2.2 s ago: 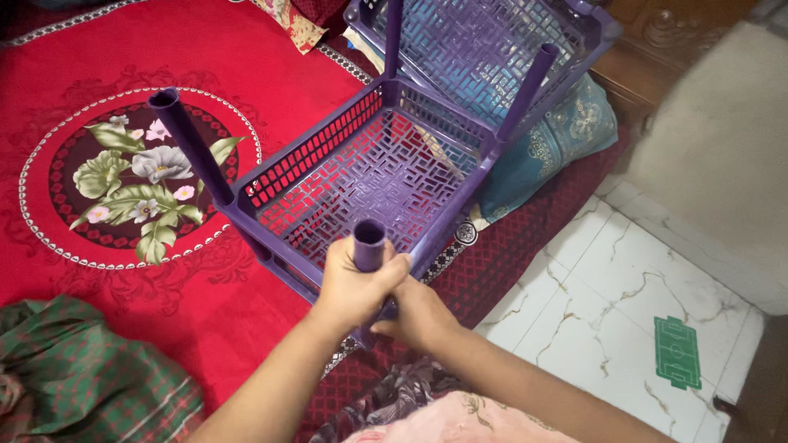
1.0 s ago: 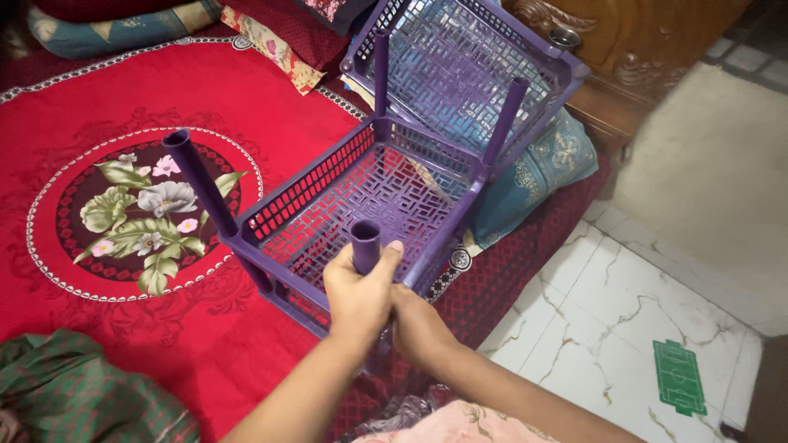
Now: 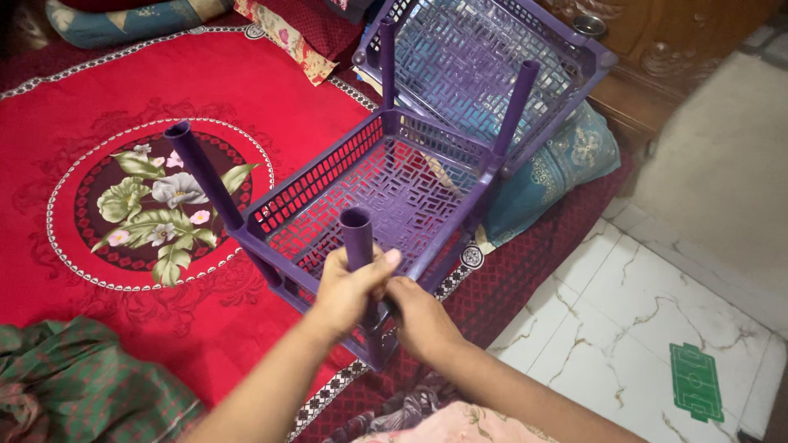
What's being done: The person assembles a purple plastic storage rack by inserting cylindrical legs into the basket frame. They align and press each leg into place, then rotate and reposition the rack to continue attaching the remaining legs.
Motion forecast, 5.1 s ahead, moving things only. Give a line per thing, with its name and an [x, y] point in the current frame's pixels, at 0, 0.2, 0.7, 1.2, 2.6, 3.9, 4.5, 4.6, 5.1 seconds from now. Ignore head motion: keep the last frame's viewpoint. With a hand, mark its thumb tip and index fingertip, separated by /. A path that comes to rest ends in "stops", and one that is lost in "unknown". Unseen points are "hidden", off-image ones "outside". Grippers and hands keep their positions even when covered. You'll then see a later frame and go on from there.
purple cylindrical leg: [361, 252] [364, 245] [367, 260] [371, 265] [394, 270] [399, 310] [399, 320] [399, 317] [392, 314]
left hand: [395, 253]/[380, 273] [392, 255]/[374, 270] [397, 262]/[387, 267] [399, 257]/[390, 277] [433, 268]/[410, 273] [395, 357]/[392, 321] [398, 352]/[397, 314] [398, 351]/[397, 312] [397, 334]/[397, 309]
right hand: [403, 315]/[379, 293] [399, 308]/[376, 289] [393, 304]/[373, 273] [405, 311]/[380, 284] [406, 319]/[389, 296] [413, 319]/[395, 303] [414, 318]/[401, 292] [411, 322]/[395, 292] [380, 325]/[385, 269]

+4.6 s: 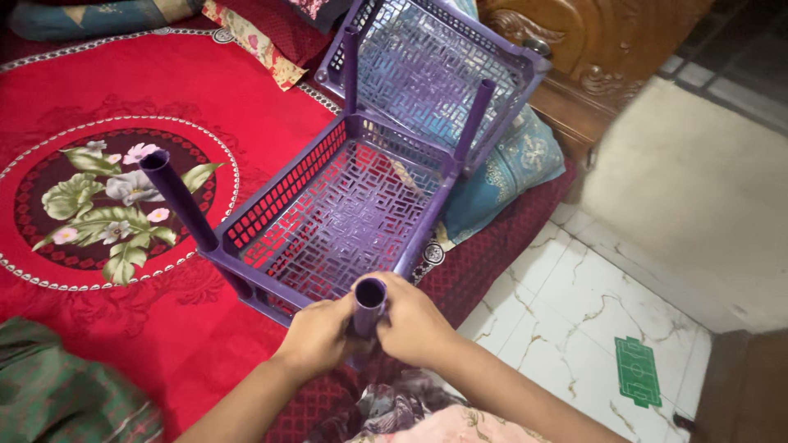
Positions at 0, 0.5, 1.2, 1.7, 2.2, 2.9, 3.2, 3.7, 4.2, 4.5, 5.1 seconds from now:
purple plastic basket rack: [335, 224] [337, 221] [336, 220] [336, 224] [331, 228] [340, 222] [350, 217] [352, 218] [349, 219] [348, 219] [335, 217]
purple cylindrical leg: [367, 313] [359, 307] [355, 313] [354, 317] [347, 322] [362, 319] [366, 321] [371, 324] [365, 319] [367, 314] [360, 302]
left hand: [367, 346]/[365, 309] [365, 330]/[365, 306] [355, 347]/[356, 319] [351, 348]/[347, 327] [348, 342]/[344, 323] [350, 340]/[342, 316] [347, 337]/[339, 317] [348, 339]/[336, 323] [353, 341]/[341, 320] [353, 338]/[350, 308] [353, 336]/[347, 309]
right hand: [379, 316]/[362, 288] [348, 319]/[352, 264] [354, 322]/[343, 283] [355, 326]/[347, 288] [349, 325]/[344, 289] [363, 322]/[350, 297] [367, 325]/[353, 300] [372, 335]/[357, 309] [363, 332]/[347, 294] [363, 323]/[354, 286] [359, 309]/[354, 272]

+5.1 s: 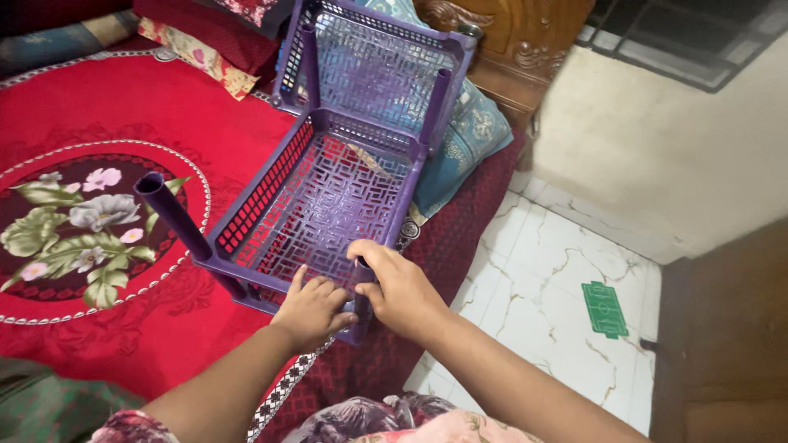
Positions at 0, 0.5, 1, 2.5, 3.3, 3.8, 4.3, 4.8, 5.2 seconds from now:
purple cylindrical leg: [363, 281] [360, 285] [357, 283] [361, 279] [352, 300] [355, 300] [349, 295] [353, 299] [349, 292]
right hand: [362, 287]/[353, 253] [358, 297]/[348, 262] [354, 293]/[346, 253] [344, 287]/[359, 254] [342, 301]/[352, 272] [347, 256]/[355, 255] [335, 282]/[351, 259] [347, 249]/[362, 246] [337, 277]/[350, 256]

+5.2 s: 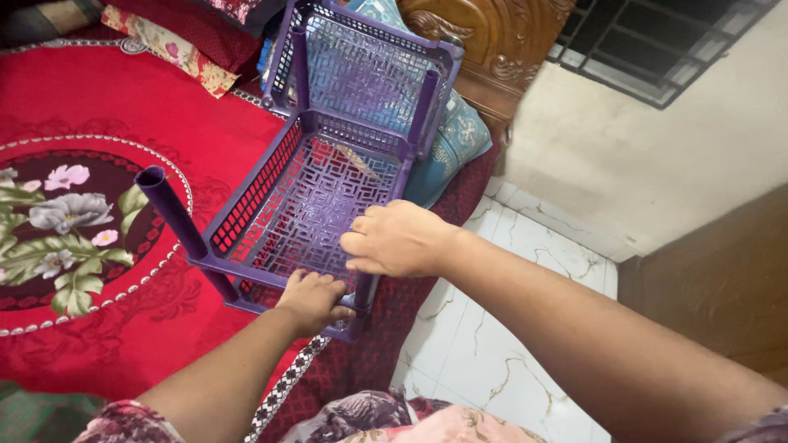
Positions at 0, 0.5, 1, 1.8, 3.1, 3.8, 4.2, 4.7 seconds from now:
purple cylindrical leg: [364, 283] [365, 288] [366, 286] [365, 289] [364, 288] [364, 287] [361, 294] [371, 262]
left hand: [352, 315]/[338, 298] [354, 319]/[341, 301] [354, 319]/[343, 302] [354, 321]/[343, 300] [356, 319]/[343, 301] [354, 320]/[342, 301] [357, 323]/[347, 302] [394, 261]/[381, 243]
right hand: [352, 268]/[364, 248] [357, 245]/[368, 242] [357, 275]/[371, 256] [355, 278]/[366, 250] [349, 259]/[369, 257] [349, 271]/[366, 256] [360, 247]/[372, 244] [366, 227]/[397, 208]

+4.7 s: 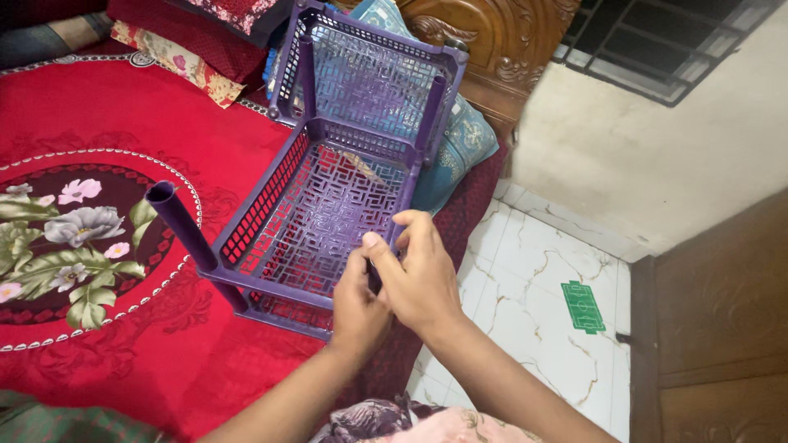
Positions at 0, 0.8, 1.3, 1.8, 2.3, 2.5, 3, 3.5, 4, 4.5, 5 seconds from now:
purple cylindrical leg: [374, 273] [390, 267] [368, 259] [373, 260] [395, 272] [372, 263] [355, 247] [360, 259] [346, 274] [342, 272] [327, 271]
left hand: [397, 272]/[384, 253] [416, 282]/[403, 271] [393, 241]/[380, 247] [394, 272]/[387, 263] [422, 280]/[413, 270] [400, 257]/[382, 255] [386, 229]/[369, 248] [392, 266]/[375, 270] [384, 286]/[357, 289] [369, 259]/[357, 272] [358, 256]/[345, 276]
right hand: [369, 239]/[400, 219] [416, 242]/[440, 230] [426, 248]/[454, 232] [421, 255]/[452, 236] [413, 261]/[440, 237] [412, 262]/[442, 238] [412, 272]/[440, 244] [406, 273]/[432, 246] [390, 276]/[416, 246] [389, 279]/[415, 251] [387, 287]/[411, 259]

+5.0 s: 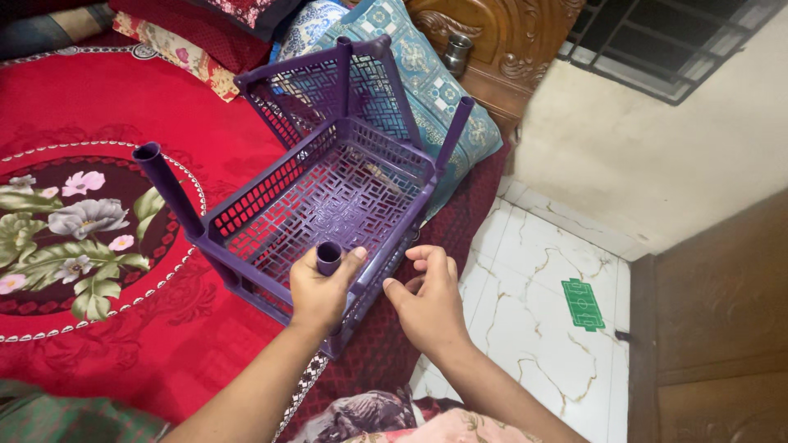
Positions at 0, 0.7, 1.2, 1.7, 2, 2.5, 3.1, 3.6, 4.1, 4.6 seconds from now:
purple cylindrical leg: [329, 265] [331, 264] [327, 270] [338, 273] [329, 270] [327, 263] [341, 271] [323, 273] [331, 261] [351, 281]
left hand: [360, 251]/[347, 270] [360, 255]/[343, 265] [351, 253]/[342, 275] [370, 279]/[351, 287] [362, 262]/[335, 264] [362, 239]/[345, 261] [372, 281]/[358, 277] [345, 266]/[325, 255] [359, 236]/[347, 253] [381, 275]/[368, 283]
right hand: [389, 281]/[413, 254] [383, 272]/[407, 242] [362, 284]/[380, 247] [370, 278]/[390, 248] [374, 277]/[394, 247] [375, 282]/[394, 249] [375, 284]/[388, 248] [380, 282]/[398, 246] [387, 285]/[406, 251] [382, 280]/[405, 249]

